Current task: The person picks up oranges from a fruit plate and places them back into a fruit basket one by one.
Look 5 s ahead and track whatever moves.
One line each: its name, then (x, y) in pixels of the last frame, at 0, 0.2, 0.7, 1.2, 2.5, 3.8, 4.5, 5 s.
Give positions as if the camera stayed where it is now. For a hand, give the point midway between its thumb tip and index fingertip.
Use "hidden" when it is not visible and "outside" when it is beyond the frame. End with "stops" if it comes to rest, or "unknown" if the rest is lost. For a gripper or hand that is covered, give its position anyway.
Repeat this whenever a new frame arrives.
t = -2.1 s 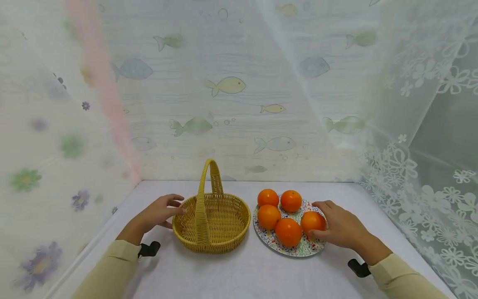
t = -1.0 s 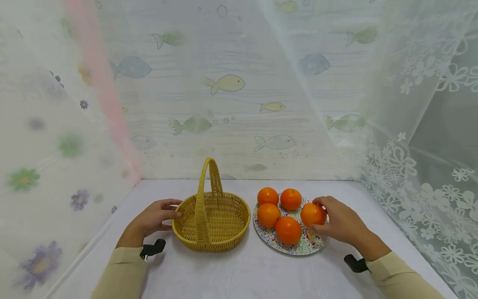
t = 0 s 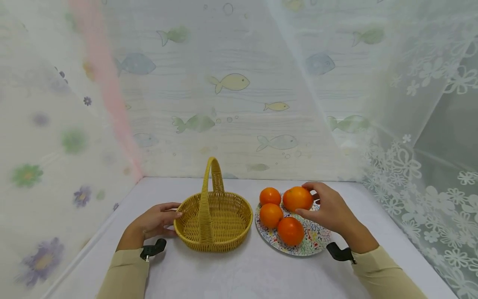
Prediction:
orange: (300, 199) (295, 197) (284, 192) (269, 189) (242, 211) (237, 220) stops
right hand: (296, 199) (292, 197) (281, 191) (267, 188) (240, 210) (236, 217) (236, 217) (237, 213)

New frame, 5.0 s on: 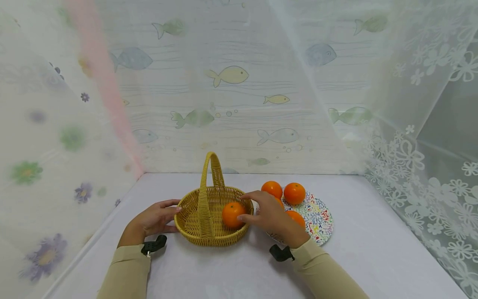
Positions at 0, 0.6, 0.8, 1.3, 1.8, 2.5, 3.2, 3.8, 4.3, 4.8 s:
orange: (279, 204) (279, 204) (279, 204) (272, 207) (271, 209) (268, 206) (263, 201) (259, 198) (256, 197) (254, 197)
right hand: (238, 208) (255, 203) (259, 203) (260, 208) (260, 210) (258, 205) (254, 199) (250, 196) stops

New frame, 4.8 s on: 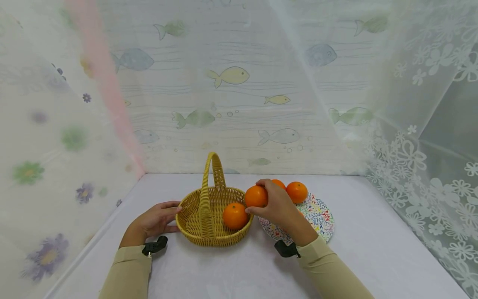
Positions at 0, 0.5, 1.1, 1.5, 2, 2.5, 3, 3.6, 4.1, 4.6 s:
orange: (256, 198) (254, 198) (248, 200) (242, 204) (240, 209) (238, 211) (238, 213) stops
right hand: (249, 197) (246, 198) (241, 201) (237, 204) (235, 208) stops

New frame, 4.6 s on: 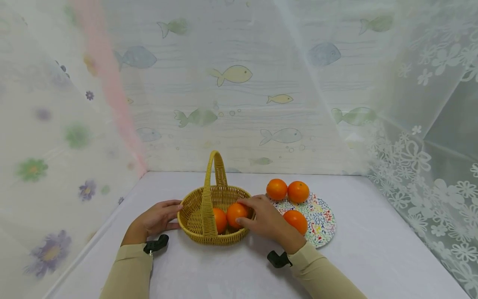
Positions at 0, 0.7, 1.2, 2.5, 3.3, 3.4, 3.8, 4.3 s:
orange: (295, 223) (295, 223) (295, 223) (288, 225) (284, 211) (283, 210) (276, 204) (265, 198)
right hand: (235, 210) (252, 198) (270, 196) (278, 223) (276, 211) (275, 210) (267, 204) (258, 200)

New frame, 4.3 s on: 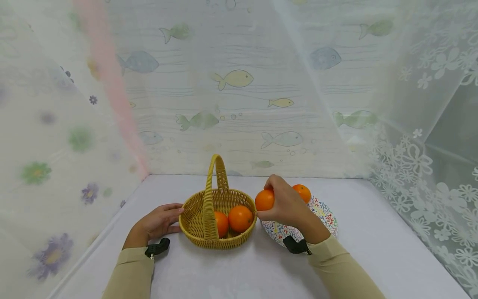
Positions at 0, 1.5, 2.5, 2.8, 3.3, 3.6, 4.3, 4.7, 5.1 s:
orange: (266, 201) (250, 206) (243, 211) (241, 213) (241, 216) stops
right hand: (259, 203) (242, 205) (237, 209) (236, 211) (235, 213) (235, 214) (236, 213) (237, 211) (243, 206)

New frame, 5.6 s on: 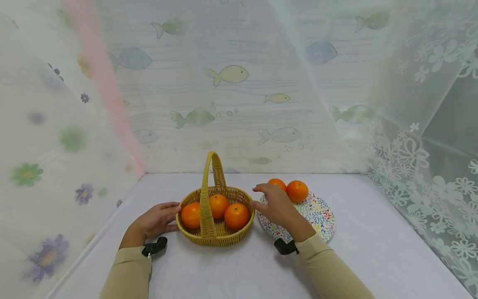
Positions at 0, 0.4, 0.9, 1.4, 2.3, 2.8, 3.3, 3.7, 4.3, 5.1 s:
orange: (276, 187) (276, 187) (275, 190) (275, 191) (273, 194) (273, 195) (272, 197) (271, 196) (271, 195) (262, 196)
right hand: (249, 197) (256, 194) (264, 192) (269, 190) (268, 193) (268, 193) (266, 196) (266, 194) (266, 192) (258, 194)

